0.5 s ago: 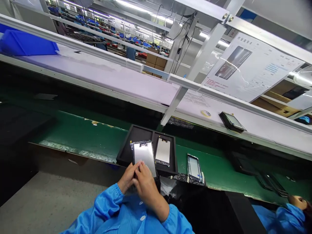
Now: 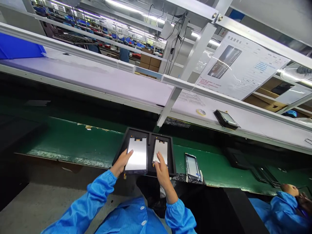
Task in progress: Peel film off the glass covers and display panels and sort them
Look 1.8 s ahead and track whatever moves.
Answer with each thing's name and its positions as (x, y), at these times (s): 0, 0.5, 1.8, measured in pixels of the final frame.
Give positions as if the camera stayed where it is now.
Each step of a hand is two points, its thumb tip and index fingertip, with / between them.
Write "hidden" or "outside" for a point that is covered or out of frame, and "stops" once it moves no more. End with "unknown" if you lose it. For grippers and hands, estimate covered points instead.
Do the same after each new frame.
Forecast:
silver-backed display panel: (137, 154) (136, 145) (154, 153)
gold-edged glass cover: (192, 166) (192, 166) (198, 169)
left hand: (135, 150)/(135, 150) (134, 142)/(133, 140) (189, 215)/(185, 211)
right hand: (156, 162)/(156, 154) (162, 188)/(160, 183) (189, 175)/(190, 170)

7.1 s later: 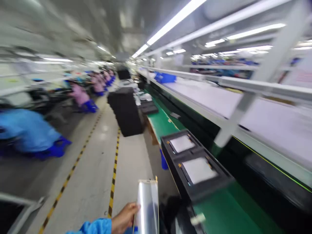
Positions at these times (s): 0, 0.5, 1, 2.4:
gold-edged glass cover: (148, 208) (166, 208) (185, 207) hidden

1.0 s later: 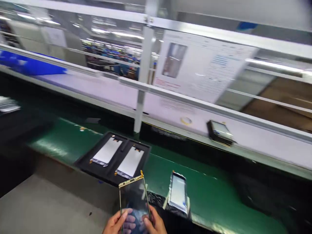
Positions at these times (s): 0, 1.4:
gold-edged glass cover: (135, 203) (220, 132)
left hand: (124, 212)/(131, 213) (166, 211)/(165, 211)
right hand: (145, 218)/(143, 207) (231, 136)/(230, 136)

